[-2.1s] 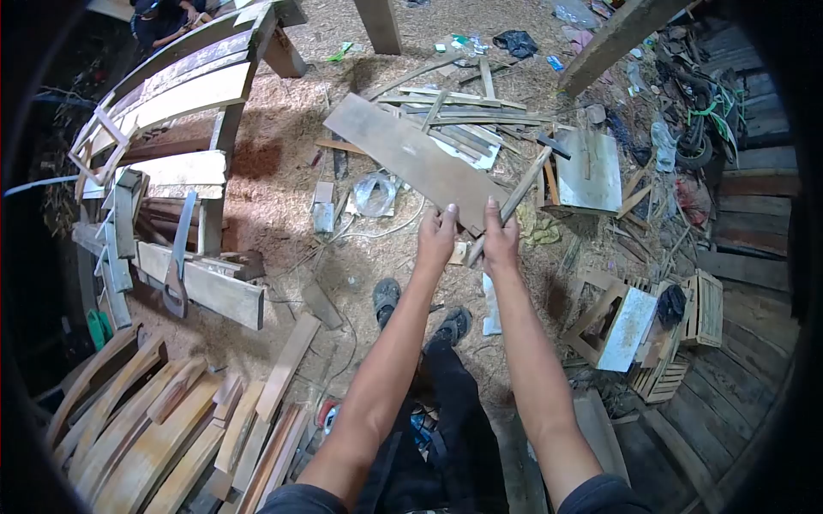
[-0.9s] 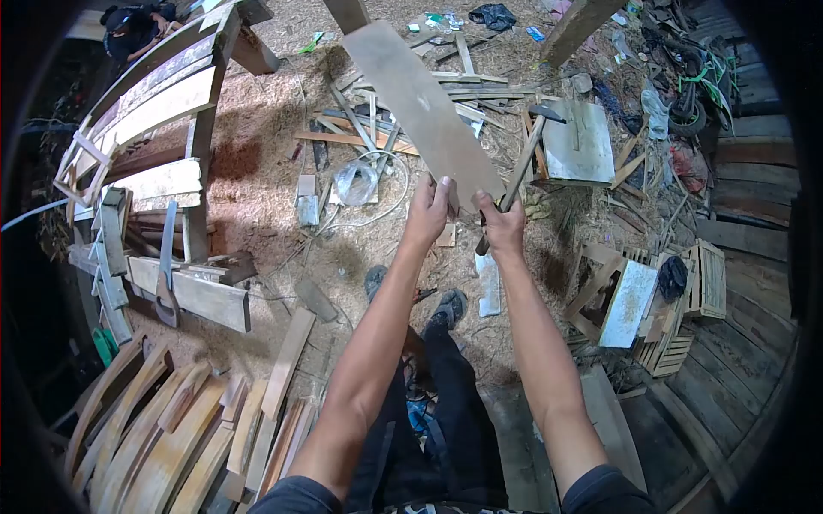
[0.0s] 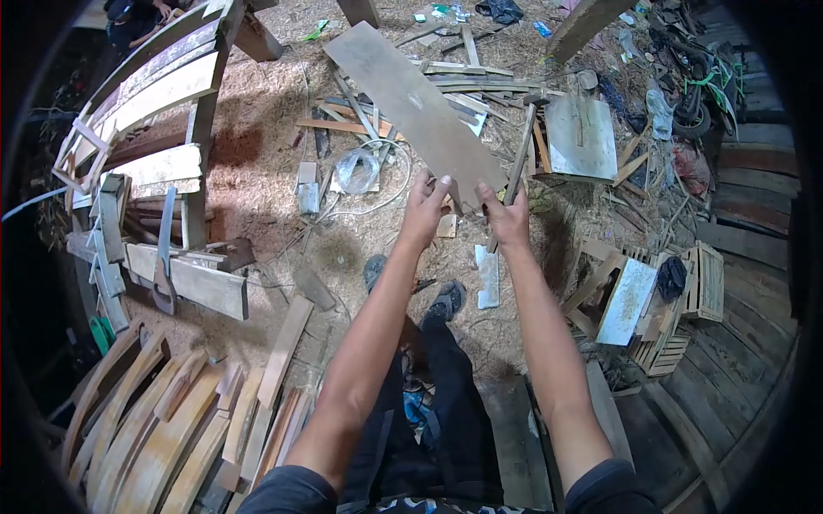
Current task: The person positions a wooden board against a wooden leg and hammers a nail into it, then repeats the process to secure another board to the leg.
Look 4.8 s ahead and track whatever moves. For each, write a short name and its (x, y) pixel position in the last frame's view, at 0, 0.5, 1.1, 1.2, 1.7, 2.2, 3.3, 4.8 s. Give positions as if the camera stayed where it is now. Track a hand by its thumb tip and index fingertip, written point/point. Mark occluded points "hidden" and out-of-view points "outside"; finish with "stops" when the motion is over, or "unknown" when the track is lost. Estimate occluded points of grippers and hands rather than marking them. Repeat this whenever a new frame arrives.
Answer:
wide gray-brown wooden board: (414, 113) (419, 111) (403, 141) (402, 146) (393, 140) (380, 141) (381, 133) (400, 146)
wooden-handled hammer: (518, 164) (526, 167) (521, 165) (518, 161) (507, 165) (486, 140) (489, 131) (516, 171)
left hand: (447, 174)/(445, 170) (456, 215)/(497, 143) (454, 217)/(493, 154) (454, 213)/(490, 151) (444, 204)/(477, 140) (435, 197)/(458, 126) (443, 184)/(461, 118) (456, 206)/(485, 141)
right hand: (480, 184)/(496, 172) (490, 182)/(501, 169) (489, 186)/(500, 171) (489, 182)/(498, 169) (486, 203)/(498, 166) (451, 199)/(483, 145) (461, 191)/(490, 137) (486, 222)/(511, 179)

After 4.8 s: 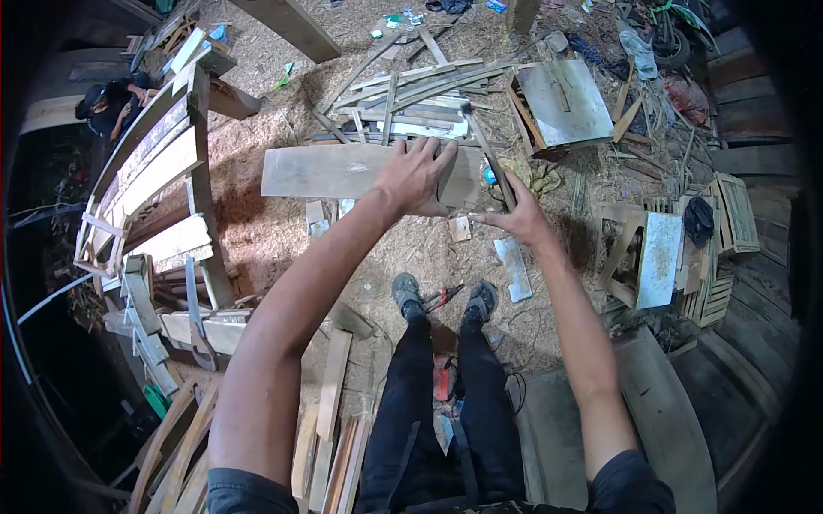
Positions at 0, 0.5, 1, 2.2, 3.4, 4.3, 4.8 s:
wide gray-brown wooden board: (370, 172) (373, 165) (357, 162) (365, 172) (340, 194) (218, 233) (218, 234)
wooden-handled hammer: (492, 161) (500, 139) (479, 151) (493, 176) (441, 162) (283, 192) (283, 197)
tapered orange-brown wooden leg: hidden (460, 199) (447, 200) hidden hidden hidden (299, 238)
left hand: (443, 214)/(451, 141) (453, 198)/(451, 127) (435, 196)/(440, 130) (434, 208)/(449, 138) (423, 213)/(412, 140) (264, 259)/(256, 192) (258, 251)/(245, 191)
right hand: (475, 222)/(493, 170) (478, 167)/(489, 151) (456, 167)/(466, 160) (462, 186)/(473, 183) (422, 205)/(436, 161) (272, 239)/(279, 218) (276, 237)/(278, 201)

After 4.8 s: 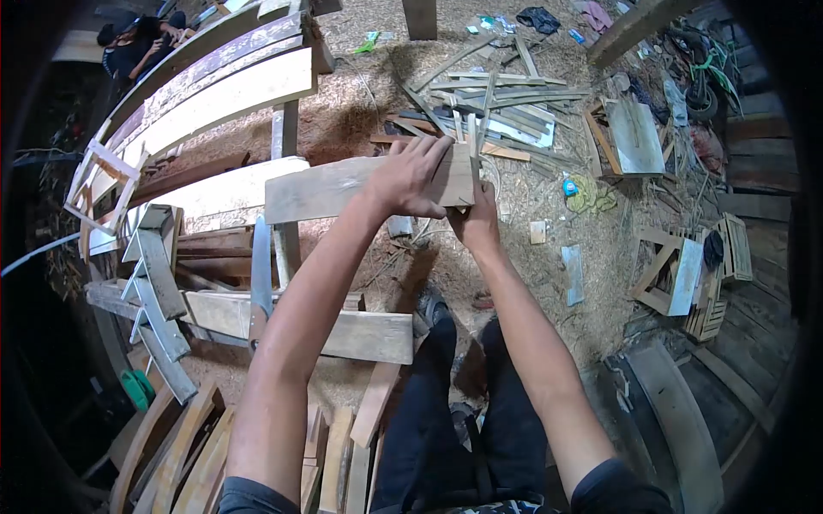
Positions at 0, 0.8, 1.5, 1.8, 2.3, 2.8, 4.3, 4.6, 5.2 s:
wooden-handled hammer: (473, 161) (468, 168) (473, 171) (480, 176) (489, 199) (517, 266) (498, 256) (490, 252) (509, 262)
tapered orange-brown wooden leg: (459, 212) (440, 223) (450, 210) (453, 207) (455, 191) stops
left hand: (440, 216)/(448, 137) (454, 214)/(447, 137) (415, 210)/(387, 170) (408, 197)/(382, 160) (414, 192)/(397, 160) (487, 289)/(479, 270) (478, 242)/(468, 238) (461, 246)/(453, 243) (505, 265)/(500, 263)
right hand: (443, 205)/(466, 163) (445, 211)/(471, 165) (440, 203)/(467, 160) (445, 212)/(474, 170) (463, 230)/(499, 196) (510, 291)/(519, 284) (506, 265)/(506, 262) (495, 262)/(497, 259) (521, 265)/(526, 259)

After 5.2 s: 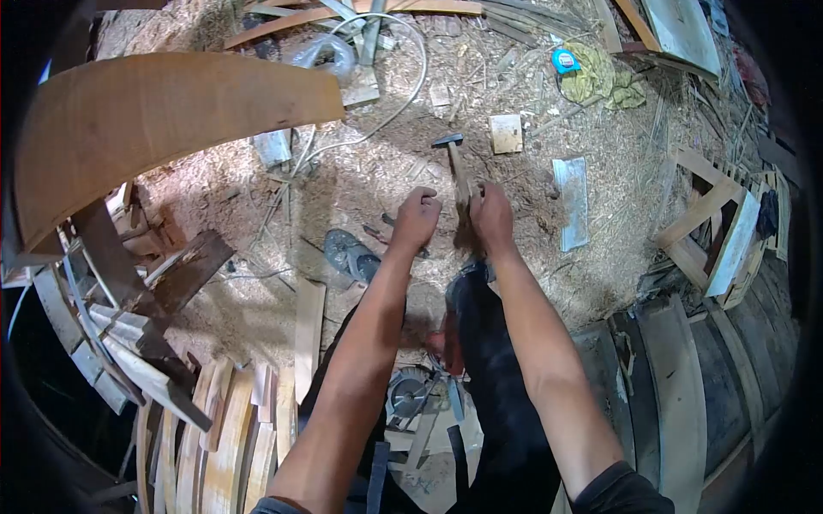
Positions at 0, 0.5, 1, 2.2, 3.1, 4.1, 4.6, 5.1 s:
wide gray-brown wooden board: (54, 187) (54, 187) (54, 187) (55, 192) (62, 189) (64, 171) stops
square pale wood block: (507, 134) (504, 135) (310, 343) (64, 276) (54, 241) hidden hidden hidden
left hand: (439, 199)/(432, 194) (454, 165)/(446, 156) (249, 331)/(246, 282) (63, 288)/(71, 279) (53, 253)/(55, 240) (144, 371)/(149, 354) (260, 208)/(259, 192) (394, 153)/(390, 146)
right hand: (474, 194)/(484, 183) (490, 150)/(523, 133) (325, 381)/(347, 305) unknown

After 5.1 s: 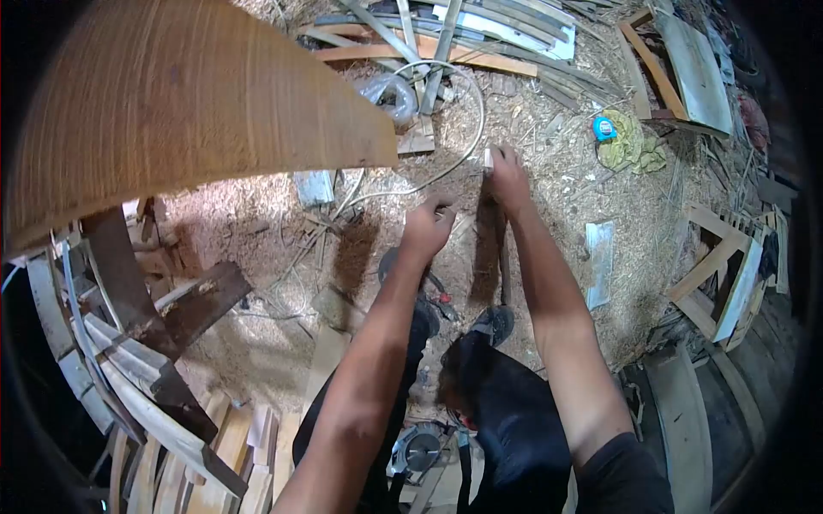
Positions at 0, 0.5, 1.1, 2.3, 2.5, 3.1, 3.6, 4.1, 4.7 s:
wide gray-brown wooden board: (86, 147) (86, 147) (91, 149) (37, 196) (41, 197) hidden hidden hidden (26, 201)
tapered orange-brown wooden leg: (193, 103) (193, 103) (193, 103) (193, 103) (193, 103) (193, 103) (341, 97) (327, 110) (314, 109)
small pale wood offcut: (490, 159) (424, 270) (40, 300) (58, 252) hidden hidden hidden hidden hidden
left hand: (456, 210)/(449, 202) (326, 367)/(330, 327) (48, 273)/(28, 226) (47, 256)/(24, 184) (53, 259)/(30, 186) unknown
right hand: (491, 165)/(490, 142) (423, 315)/(451, 246) (46, 317)/(36, 290) (58, 260)/(58, 243) (66, 289)/(64, 268) (94, 408)/(54, 374) unknown

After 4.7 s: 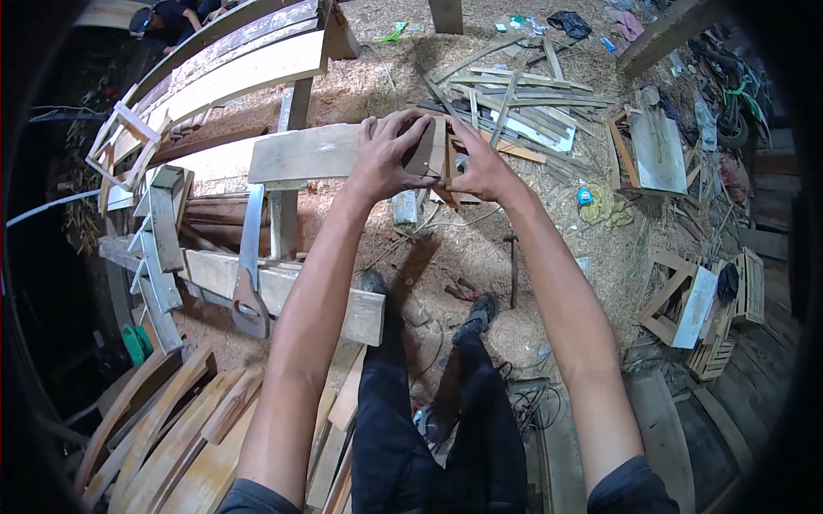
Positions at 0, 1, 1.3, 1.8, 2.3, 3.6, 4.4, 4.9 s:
wooden-handled hammer: (513, 270) (513, 270) (513, 270) (513, 270) (513, 270) (492, 190) (469, 167) (470, 170)
left hand: (432, 184)/(431, 120) (427, 185)/(433, 116) (427, 184)/(432, 119) (416, 182)/(409, 122) (497, 279)/(497, 273) (401, 171)/(397, 155) (429, 172)/(427, 162) (413, 164)/(408, 131)
right hand: (441, 184)/(448, 113) (439, 188)/(448, 114) (438, 189)/(446, 116) (455, 199)/(467, 162) (519, 290)/(529, 279) (466, 193)/(468, 193) (445, 158)/(448, 166) (445, 159)/(449, 169)

